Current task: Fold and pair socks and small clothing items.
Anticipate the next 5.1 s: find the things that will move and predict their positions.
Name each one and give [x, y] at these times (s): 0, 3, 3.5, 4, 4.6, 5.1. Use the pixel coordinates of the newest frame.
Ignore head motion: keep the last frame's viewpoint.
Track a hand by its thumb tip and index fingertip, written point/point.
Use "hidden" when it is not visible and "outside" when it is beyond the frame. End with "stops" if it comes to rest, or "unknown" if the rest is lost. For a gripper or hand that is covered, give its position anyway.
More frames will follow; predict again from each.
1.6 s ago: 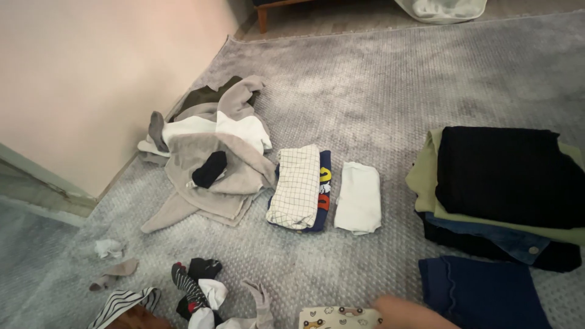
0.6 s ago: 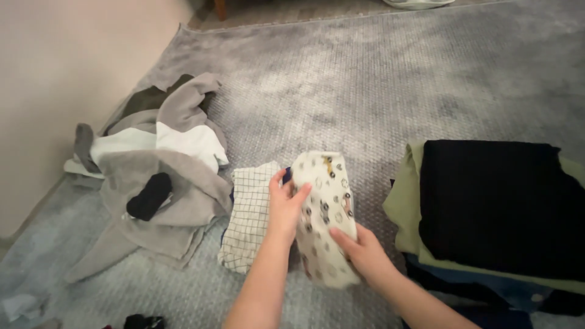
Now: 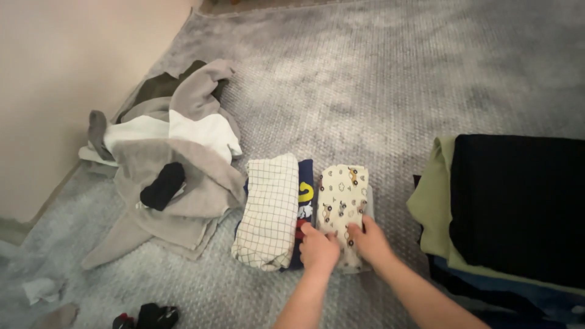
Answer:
light grey ankle sock: hidden hidden hidden outside outside [279, 326]
right hand: [351, 225]/[352, 221] outside/[352, 320] outside/[353, 320] outside/[352, 318] outside/[349, 316] outside/[343, 314]

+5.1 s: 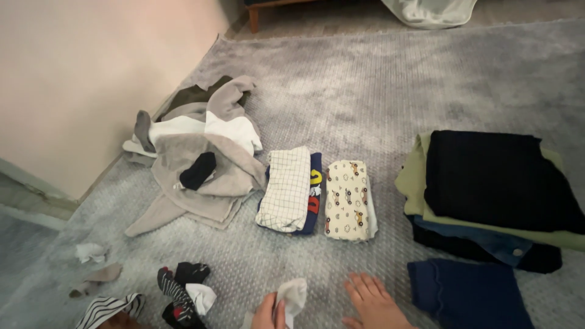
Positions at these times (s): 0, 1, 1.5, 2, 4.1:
light grey ankle sock: [291, 298] [314, 325] [311, 328] [272, 326] outside
white and teal sock: hidden hidden hidden outside [280, 289]
right hand: [345, 322]/[349, 283] outside/[336, 325] outside/[328, 323] [281, 327]/[274, 311] [323, 328]/outside

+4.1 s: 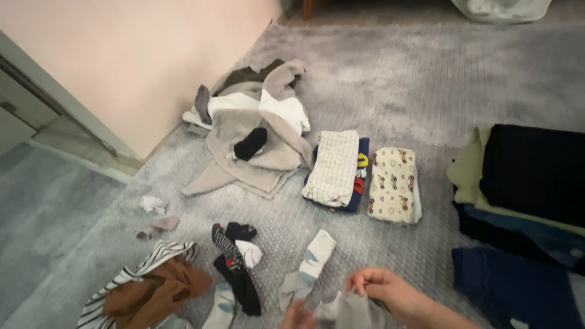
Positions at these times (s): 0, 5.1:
right hand: [361, 293]/[364, 294] [376, 312]/[376, 306]

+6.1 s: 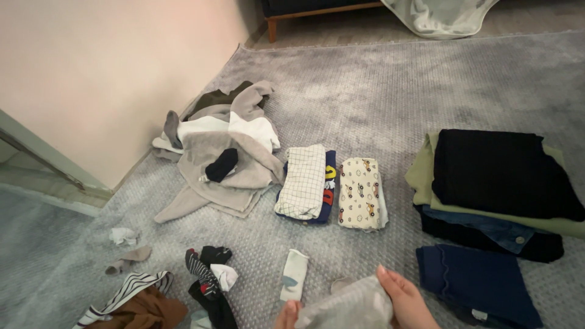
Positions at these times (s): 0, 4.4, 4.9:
light grey ankle sock: [349, 309] [362, 308] [345, 292]
light grey ankle sock: [341, 284] [362, 311] [345, 296]
left hand: [302, 326]/[306, 308] [343, 306]/[334, 294] [343, 301]/[353, 298]

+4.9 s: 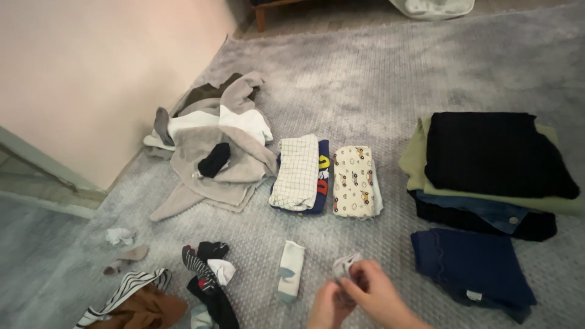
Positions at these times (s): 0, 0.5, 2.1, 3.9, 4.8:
light grey ankle sock: [346, 272] [335, 269] [357, 305] [342, 280] [350, 303]
light grey ankle sock: [346, 276] [335, 273] [357, 305] [342, 280] [350, 303]
left hand: [344, 282]/[354, 279] [330, 273]/[335, 269] [336, 292]/[361, 286] unknown
right hand: [345, 283]/[353, 273] [342, 275]/[340, 274] [355, 300]/[343, 297] [361, 312]/[362, 301] [359, 301]/[354, 294]

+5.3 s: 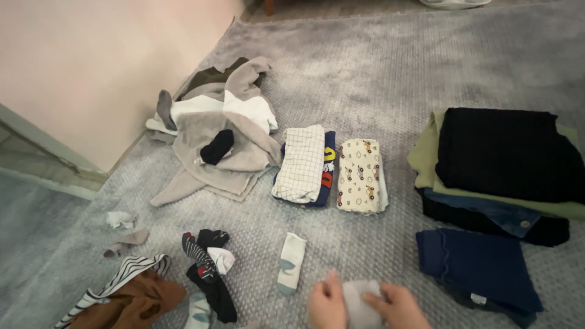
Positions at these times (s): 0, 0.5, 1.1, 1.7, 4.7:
light grey ankle sock: [362, 302] [372, 284] [384, 263] stops
light grey ankle sock: [362, 302] [372, 284] [384, 263] stops
white and teal sock: [291, 263] [291, 263] [293, 258] [319, 293] [330, 284]
white and teal sock: [198, 312] [198, 312] [200, 316] [257, 311] [315, 306]
left hand: [336, 276]/[333, 297] [245, 303]/[242, 309] outside [275, 323]/[265, 318] [295, 286]/[299, 281]
right hand: [368, 297]/[375, 301] [388, 281]/[385, 253] [303, 244]/[308, 230] [348, 316]/[331, 301] outside/[347, 328]

